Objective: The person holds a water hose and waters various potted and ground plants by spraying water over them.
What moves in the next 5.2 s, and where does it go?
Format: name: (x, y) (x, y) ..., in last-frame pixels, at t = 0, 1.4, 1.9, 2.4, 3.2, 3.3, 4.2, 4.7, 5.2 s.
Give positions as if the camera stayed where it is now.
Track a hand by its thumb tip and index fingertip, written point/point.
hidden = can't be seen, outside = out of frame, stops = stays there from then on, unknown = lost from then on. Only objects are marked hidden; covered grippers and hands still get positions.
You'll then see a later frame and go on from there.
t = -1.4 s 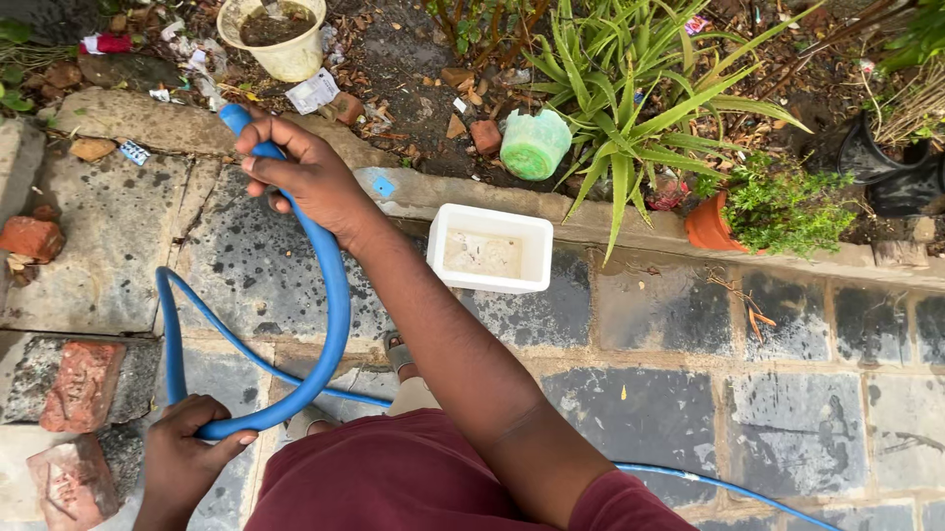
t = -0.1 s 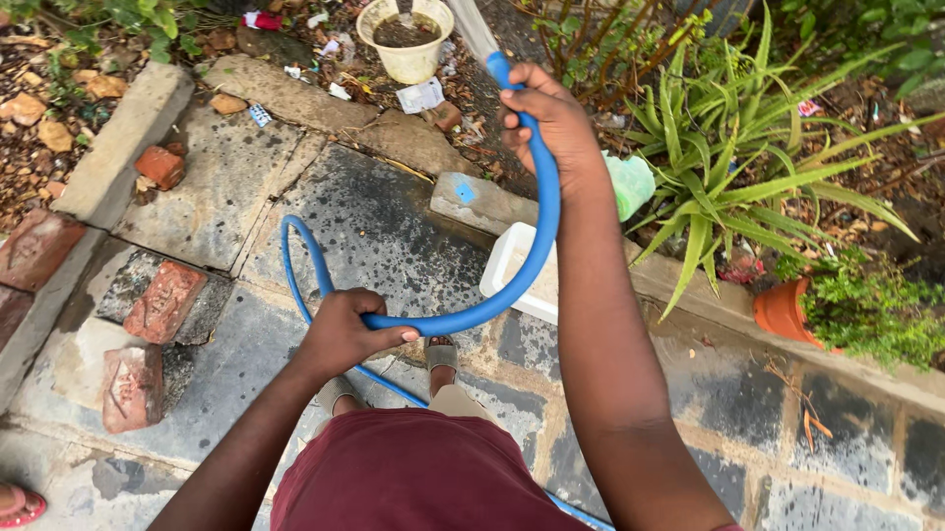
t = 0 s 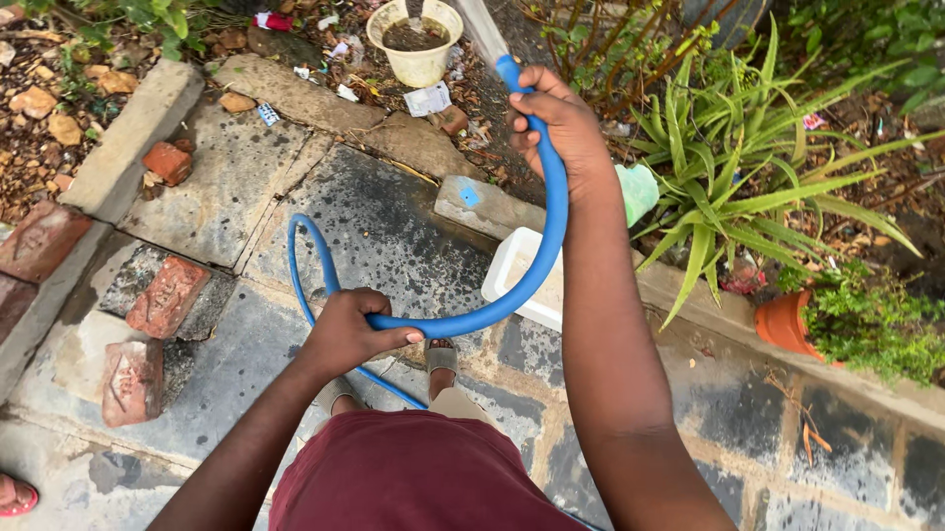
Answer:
blue water hose: (506, 302) (302, 328) (296, 324) (307, 312) (340, 284) (334, 279) (290, 275) stops
left hand: (416, 340)/(376, 335) (248, 408)/(206, 413) (259, 395)/(230, 407) (253, 402)/(230, 411) (283, 390)/(249, 407) (285, 388)/(250, 408) (255, 371)/(226, 388) (260, 375)/(232, 393) (264, 377)/(234, 395)
right hand: (518, 98)/(525, 85) (243, 96)/(245, 81) (223, 134)/(211, 95) (239, 121)/(239, 97) (269, 87)/(270, 64) (267, 86)/(266, 63) (194, 28)/outside (169, 27)/outside (183, 32)/outside

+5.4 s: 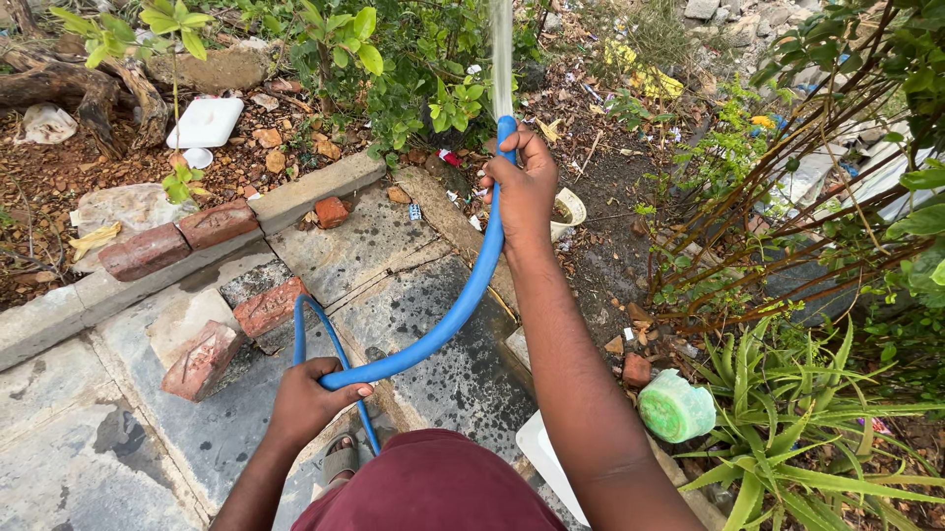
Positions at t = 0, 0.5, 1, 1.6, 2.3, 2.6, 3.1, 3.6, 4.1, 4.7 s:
blue water hose: (446, 327) (445, 335) (446, 342) (446, 345) (437, 345) (434, 345) (430, 344) (428, 343) (425, 349) (419, 344)
left hand: (372, 393)/(338, 398) (372, 399)/(343, 402) (374, 406)/(344, 409) (374, 411)/(346, 413) (369, 411)/(339, 414) (367, 413)/(337, 416) (363, 413)/(333, 420) (359, 410)/(335, 417) (364, 419)/(340, 424) (353, 417)/(328, 424)
right hand: (491, 164)/(503, 150) (488, 178)/(497, 165) (488, 191)/(497, 180) (484, 197)/(492, 186) (473, 192)/(480, 182) (467, 194)/(475, 182) (463, 197)/(470, 187) (467, 201)/(474, 192) (450, 201)/(456, 191) (441, 198)/(449, 186)

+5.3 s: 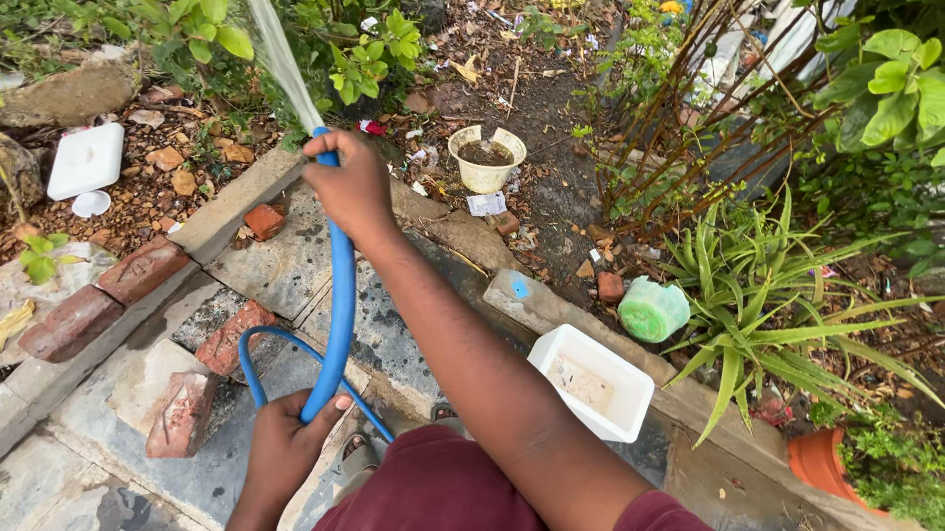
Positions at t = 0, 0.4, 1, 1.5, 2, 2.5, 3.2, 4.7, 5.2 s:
blue water hose: (340, 332) (324, 326) (323, 335) (337, 337) (333, 334) (332, 328) (343, 317) (383, 257) (404, 256)
left hand: (349, 398)/(331, 424) (341, 383)/(329, 382) (343, 397)/(325, 399) (351, 396)/(337, 388) (352, 391)/(335, 389) (355, 387)/(337, 389) (366, 372)/(344, 375) (411, 309)/(380, 320) (430, 311)/(399, 323)
right hand: (313, 172)/(313, 155) (300, 200)/(304, 187) (300, 212)/(306, 199) (317, 221)/(324, 209) (310, 219)/(315, 207) (302, 219)/(309, 208) (308, 209)/(314, 198) (350, 155)/(353, 144) (370, 159)/(374, 148)

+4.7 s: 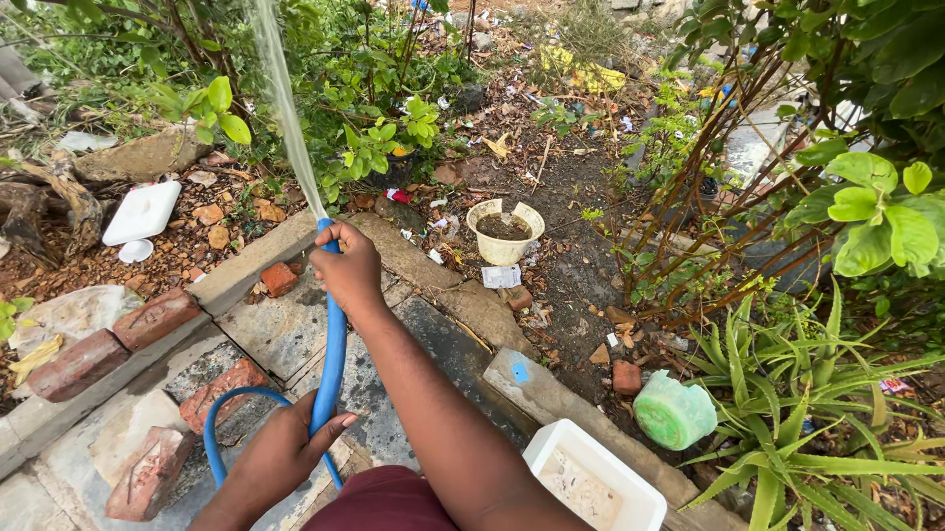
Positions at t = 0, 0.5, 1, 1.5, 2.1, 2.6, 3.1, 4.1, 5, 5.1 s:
blue water hose: (334, 361) (356, 362) (375, 363) (384, 374) (390, 378) stops
left hand: (353, 422)/(323, 428) (373, 425)/(343, 433) (394, 430)/(363, 436) (405, 440)/(374, 446) (410, 443)/(378, 456) stops
right hand: (316, 256)/(320, 245) (334, 260)/(339, 250) (349, 266)/(354, 254) (356, 277)/(361, 267) (363, 283)/(366, 271) (365, 284)/(369, 273) (369, 284)/(371, 272) (380, 279)/(384, 267) stops

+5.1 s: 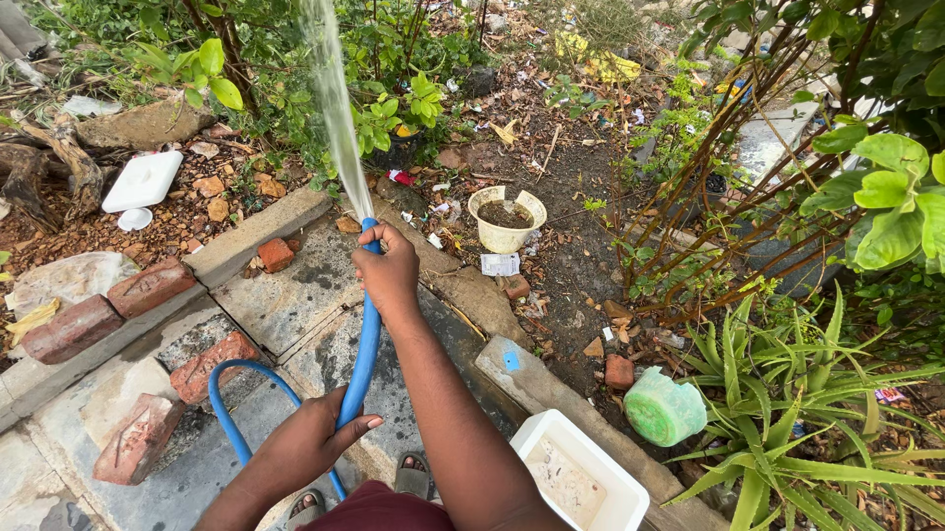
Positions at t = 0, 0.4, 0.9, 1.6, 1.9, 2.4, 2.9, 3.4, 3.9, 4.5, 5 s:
right hand: (357, 256)/(361, 244) (360, 260)/(365, 249) (361, 260)/(366, 249) (362, 257)/(367, 246) (362, 256)/(368, 246) (361, 257)/(366, 247) (349, 264)/(354, 255) (347, 270)/(350, 260) (341, 275)/(345, 264) (340, 278)/(344, 266) (365, 264)/(369, 256)

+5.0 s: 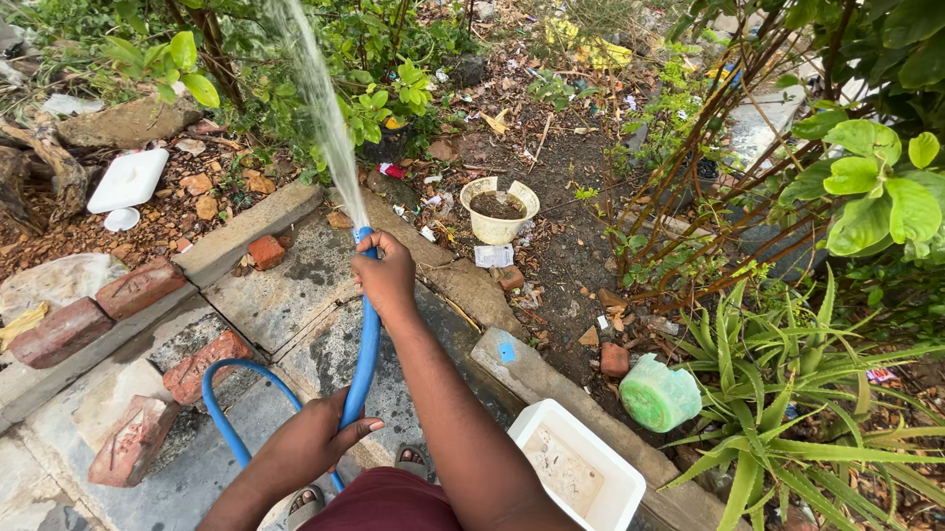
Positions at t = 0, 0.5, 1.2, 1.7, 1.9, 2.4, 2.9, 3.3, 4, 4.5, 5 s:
blue water hose: (368, 357) (393, 367) (442, 390) (412, 419) (369, 452) outside outside outside outside outside outside
left hand: (380, 425)/(350, 432) (377, 450)/(352, 450) (334, 456)/(331, 457) (277, 500)/(275, 500) outside outside outside outside outside outside outside
right hand: (357, 260)/(360, 252) (411, 254)/(416, 247) (481, 253)/(487, 243) (447, 251)/(455, 238) (418, 255)/(427, 237) (281, 291)/(292, 269) (130, 308)/(142, 285) (33, 307)/(44, 287) outside outside outside

